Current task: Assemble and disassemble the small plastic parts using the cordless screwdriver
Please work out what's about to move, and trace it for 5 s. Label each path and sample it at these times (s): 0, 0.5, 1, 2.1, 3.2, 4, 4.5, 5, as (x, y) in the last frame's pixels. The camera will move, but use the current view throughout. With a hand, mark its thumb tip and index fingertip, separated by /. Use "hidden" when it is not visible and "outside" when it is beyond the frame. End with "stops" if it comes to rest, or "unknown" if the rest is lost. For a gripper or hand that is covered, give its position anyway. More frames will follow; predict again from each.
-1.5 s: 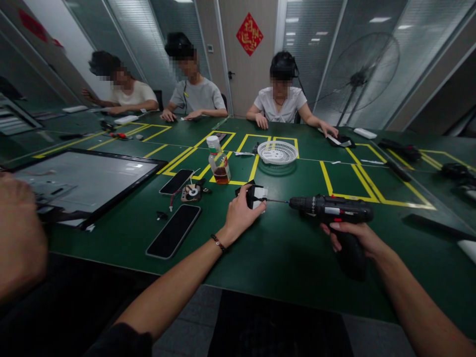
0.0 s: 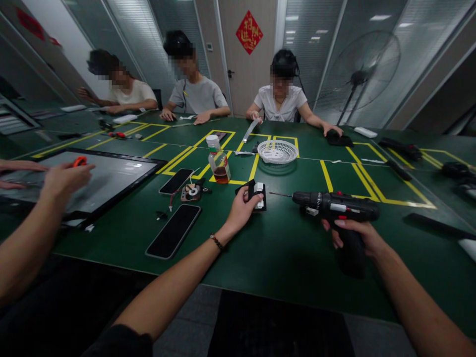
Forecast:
black cordless screwdriver: (346, 213) (345, 217) (343, 216) (343, 217) (355, 207) (373, 206) (370, 206) (365, 212)
black and white plastic assembly: (257, 195) (260, 198) (260, 198) (260, 199) (262, 198) (280, 201) (277, 195) (272, 189)
left hand: (261, 194)/(258, 189) (267, 202)/(256, 187) (267, 202)/(256, 187) (266, 204)/(256, 187) (270, 204)/(260, 187) (282, 213)/(280, 187) (277, 207)/(278, 179) (275, 201)/(270, 175)
right hand: (337, 222)/(328, 220) (336, 227)/(327, 230) (335, 226)/(326, 230) (333, 227)/(328, 231) (348, 213)/(339, 213) (368, 200)/(364, 197) (362, 204)/(360, 205) (361, 206)/(377, 212)

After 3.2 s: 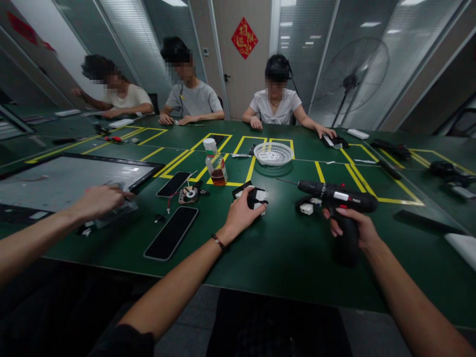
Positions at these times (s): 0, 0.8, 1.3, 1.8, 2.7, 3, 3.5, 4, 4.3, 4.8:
black cordless screwdriver: (344, 205) (362, 204) (360, 204) (356, 209) stops
black and white plastic assembly: (258, 199) (275, 202) (272, 196) (267, 190) (265, 189) (265, 190) (269, 192) stops
small dark clip: hidden hidden hidden (276, 214) (276, 214) (279, 215) (279, 214) (277, 210) (279, 203) (280, 203)
left hand: (265, 205)/(255, 188) (277, 213)/(275, 188) (272, 208)/(273, 181) (270, 201)/(265, 177) (264, 189)/(266, 187) (265, 190)/(266, 188) (267, 192)/(268, 191) stops
right hand: (338, 211)/(330, 211) (358, 198)/(355, 196) (353, 202)/(352, 204) (352, 205)/(367, 209) (280, 218)/(277, 218) (282, 220)/(281, 222) (282, 216)/(280, 219) (280, 211)/(278, 213) (282, 205)/(281, 206) (283, 206)/(279, 196)

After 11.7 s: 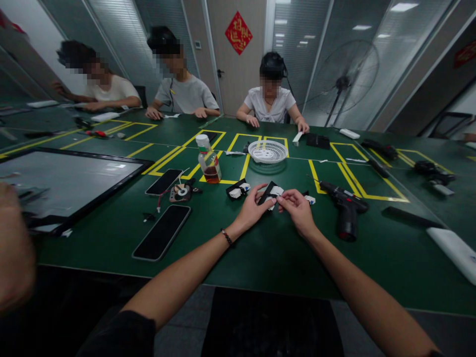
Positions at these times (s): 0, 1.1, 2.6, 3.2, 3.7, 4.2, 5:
left hand: (275, 200)/(269, 184) (260, 189)/(268, 189) (268, 195)/(267, 190) (275, 200)/(273, 193) (277, 202)/(272, 191) (276, 201)/(272, 191) (276, 198)/(275, 194)

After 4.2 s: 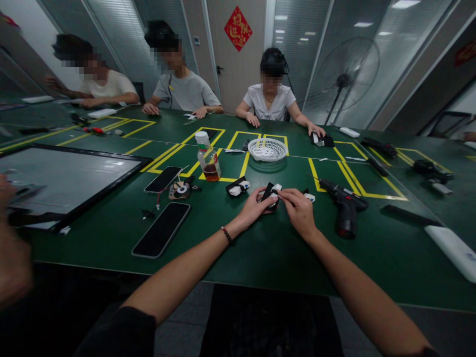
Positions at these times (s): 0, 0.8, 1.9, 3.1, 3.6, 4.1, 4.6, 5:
black and white plastic assembly: (271, 195) (271, 197) (271, 198) (268, 195) (260, 188) (264, 190) stops
left hand: (276, 198)/(272, 189) (276, 196)/(275, 192) (274, 196)/(275, 194) (274, 200)/(272, 190) (262, 186)/(262, 184) (265, 188)/(265, 186) (267, 189)/(266, 186) (271, 196)/(268, 187)
right hand: (285, 197)/(276, 192) (286, 201)/(275, 195) (281, 199)/(277, 195) (279, 203)/(272, 194) (277, 204)/(275, 193) (274, 205)/(274, 205) (277, 205)/(275, 207) (285, 197)/(280, 197)

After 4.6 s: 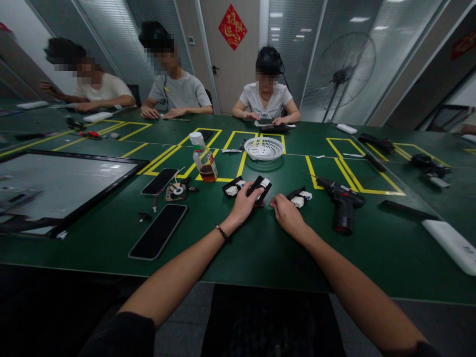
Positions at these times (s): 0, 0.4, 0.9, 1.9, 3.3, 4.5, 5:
black and white plastic assembly: (260, 189) (262, 192) (264, 194) (264, 196) (265, 192) (266, 197) (263, 194)
left hand: (263, 188)/(262, 185) (267, 195)/(264, 186) (271, 200)/(268, 189) (271, 201)/(268, 190) (264, 189)/(267, 184) (268, 194)/(273, 194) (265, 191)/(267, 189)
right hand: (273, 204)/(271, 206) (280, 195)/(276, 196) (278, 195)/(273, 195) (274, 198)/(271, 197) (275, 194)/(277, 179) (277, 196)/(276, 183) (329, 186)/(337, 189)

